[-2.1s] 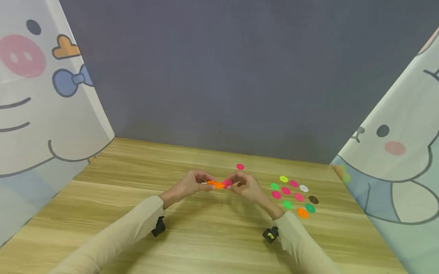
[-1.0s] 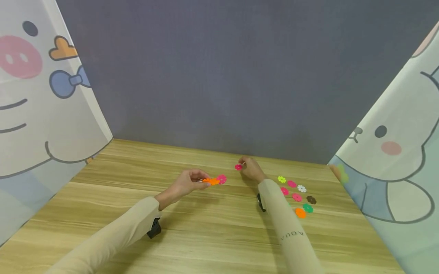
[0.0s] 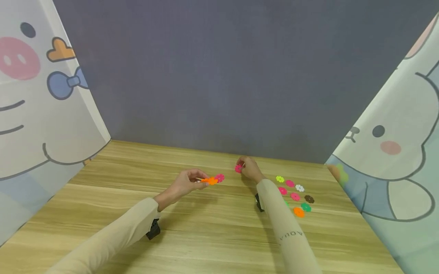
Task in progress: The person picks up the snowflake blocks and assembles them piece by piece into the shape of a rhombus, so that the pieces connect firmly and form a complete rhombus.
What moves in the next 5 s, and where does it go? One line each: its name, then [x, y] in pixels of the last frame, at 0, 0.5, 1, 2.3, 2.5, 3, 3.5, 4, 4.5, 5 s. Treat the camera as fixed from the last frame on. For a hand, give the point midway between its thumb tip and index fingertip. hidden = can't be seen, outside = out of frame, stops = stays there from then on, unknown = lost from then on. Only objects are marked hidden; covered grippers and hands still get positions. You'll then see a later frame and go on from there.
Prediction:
pink snowflake block: [239, 168] [240, 165] [238, 168] [230, 176] stops
right hand: [240, 169] [241, 165] [239, 169] [231, 177] [230, 176] [229, 176] [230, 177] stops

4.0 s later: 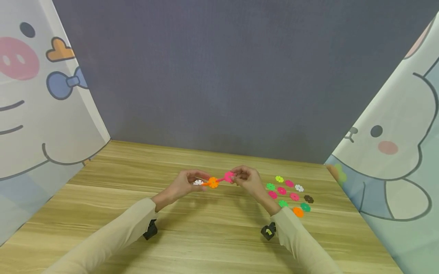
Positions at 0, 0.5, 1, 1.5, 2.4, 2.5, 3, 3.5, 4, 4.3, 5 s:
pink snowflake block: [230, 177] [229, 178] [229, 178] [229, 178] [229, 177] [228, 177] [227, 178] [224, 181] [223, 181] [222, 183] [219, 180]
right hand: [231, 178] [231, 180] [229, 180] [229, 180] [229, 179] [229, 179] [228, 181] [224, 184] stops

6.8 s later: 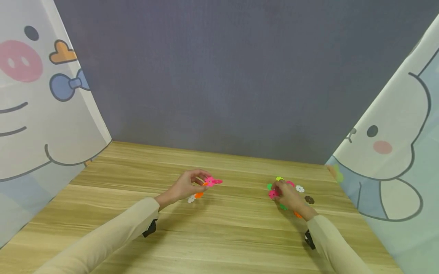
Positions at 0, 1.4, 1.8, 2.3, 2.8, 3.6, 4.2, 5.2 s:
pink snowflake block: [273, 194] [234, 178] [229, 177] [227, 177] [225, 177] [223, 176] [221, 174] [219, 173]
right hand: [274, 198] [234, 177] [229, 178] [227, 178] [225, 179] [224, 176] [249, 181] [272, 189]

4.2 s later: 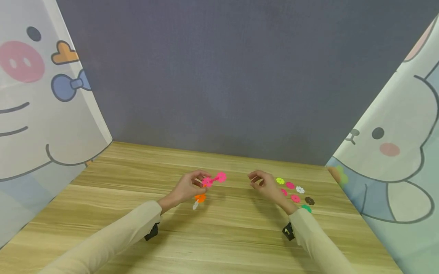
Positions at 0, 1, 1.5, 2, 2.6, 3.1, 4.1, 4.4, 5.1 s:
green snowflake block: hidden [270, 188] [272, 189] [264, 182] [244, 172] [230, 171] [227, 172] stops
right hand: [250, 183] [273, 191] [275, 190] [267, 181] [247, 172] [233, 172] [228, 172] stops

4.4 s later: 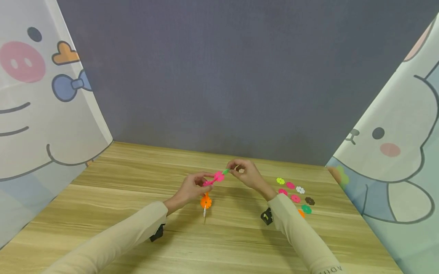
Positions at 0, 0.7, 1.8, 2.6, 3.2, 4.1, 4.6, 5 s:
right hand: [228, 173] [226, 174] [225, 175] [225, 172] [242, 172] [283, 182] stops

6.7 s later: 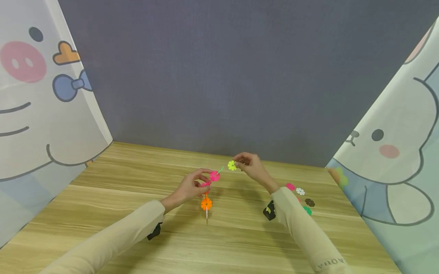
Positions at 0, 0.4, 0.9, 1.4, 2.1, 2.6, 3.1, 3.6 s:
green snowflake block: [221, 170] [222, 171] [221, 170] [220, 171] [220, 173] [218, 170] [214, 169] [212, 168]
yellow snowflake block: [232, 165] [228, 166] [226, 165] [224, 166] [224, 167] [221, 163] [217, 162] [214, 161]
right hand: [234, 164] [228, 164] [226, 163] [225, 165] [223, 165] [228, 162] [254, 173] [277, 186]

